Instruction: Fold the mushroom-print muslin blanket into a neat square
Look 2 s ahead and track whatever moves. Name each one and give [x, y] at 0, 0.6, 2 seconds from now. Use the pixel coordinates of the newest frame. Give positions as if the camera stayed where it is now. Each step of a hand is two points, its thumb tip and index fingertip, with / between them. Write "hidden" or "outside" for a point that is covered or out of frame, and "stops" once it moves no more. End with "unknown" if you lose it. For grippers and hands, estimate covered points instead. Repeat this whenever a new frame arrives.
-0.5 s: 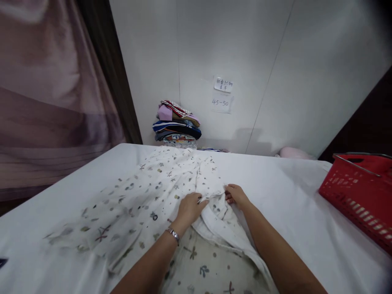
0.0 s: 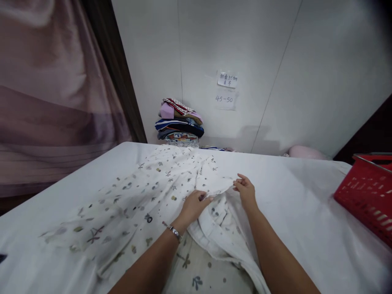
left hand: [212, 199]/[208, 198] [209, 197]/[208, 199] [217, 192]/[223, 186]
right hand: [234, 183]/[237, 176] [228, 185]/[231, 178] [223, 187]/[220, 189]

